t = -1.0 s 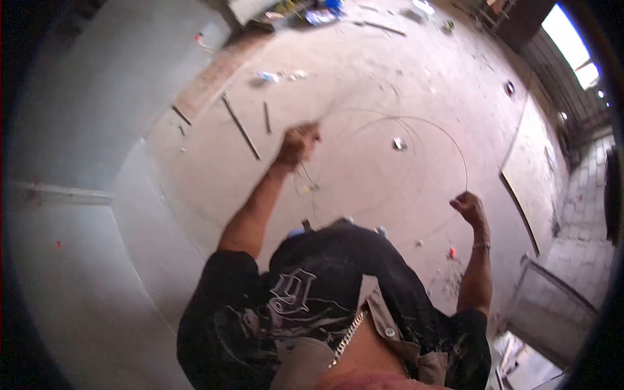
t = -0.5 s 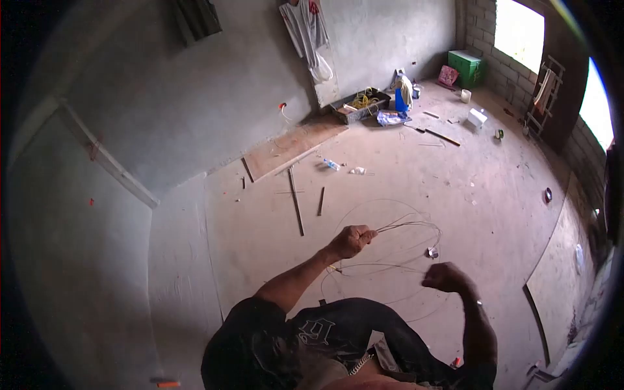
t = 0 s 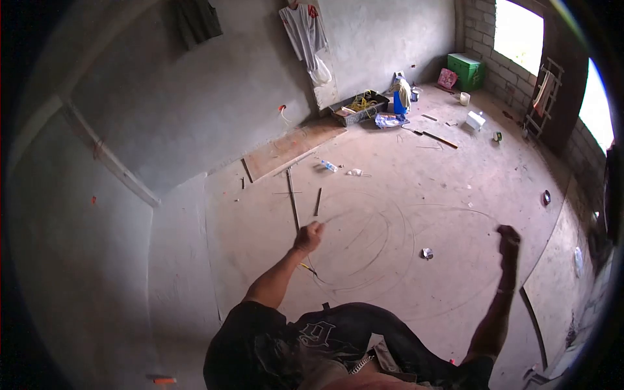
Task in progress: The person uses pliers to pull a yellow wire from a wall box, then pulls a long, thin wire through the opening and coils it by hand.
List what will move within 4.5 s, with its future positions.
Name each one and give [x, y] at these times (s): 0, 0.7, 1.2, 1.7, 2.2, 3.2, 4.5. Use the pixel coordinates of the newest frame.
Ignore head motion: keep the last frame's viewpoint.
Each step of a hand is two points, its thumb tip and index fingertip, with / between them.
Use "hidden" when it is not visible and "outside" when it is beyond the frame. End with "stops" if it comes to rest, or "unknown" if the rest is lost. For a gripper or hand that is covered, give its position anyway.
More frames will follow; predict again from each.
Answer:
long thin coiled wire with yellow tip: [380, 249] [435, 249] [417, 230] [367, 271] [388, 237] [352, 270] [302, 326]
left hand: [324, 225]/[318, 230] [381, 218]/[375, 231] [396, 227]/[391, 240] [325, 251]/[321, 256] [338, 218]/[339, 232] [317, 247]/[311, 255] [289, 293]/[300, 306]
right hand: [499, 231]/[495, 233] [512, 255]/[518, 250] [396, 253]/[382, 259] [523, 245]/[524, 248] [531, 271]/[517, 258] [521, 263]/[519, 268] [326, 359]/[326, 367]

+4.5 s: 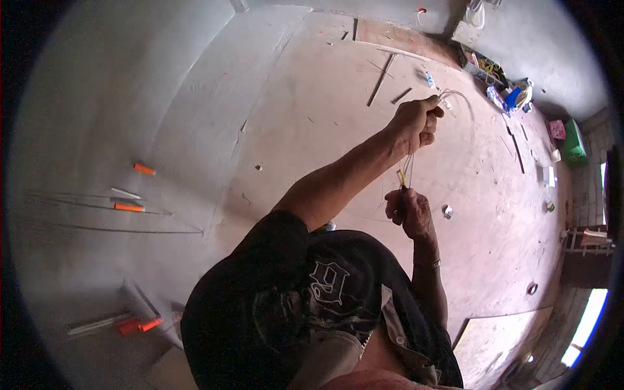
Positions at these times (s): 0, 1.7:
long thin coiled wire with yellow tip: [434, 136] [523, 87]
left hand: [449, 100]/[450, 116] [516, 71]/[518, 80]
right hand: [425, 188]/[403, 202] [509, 107]/[495, 112]

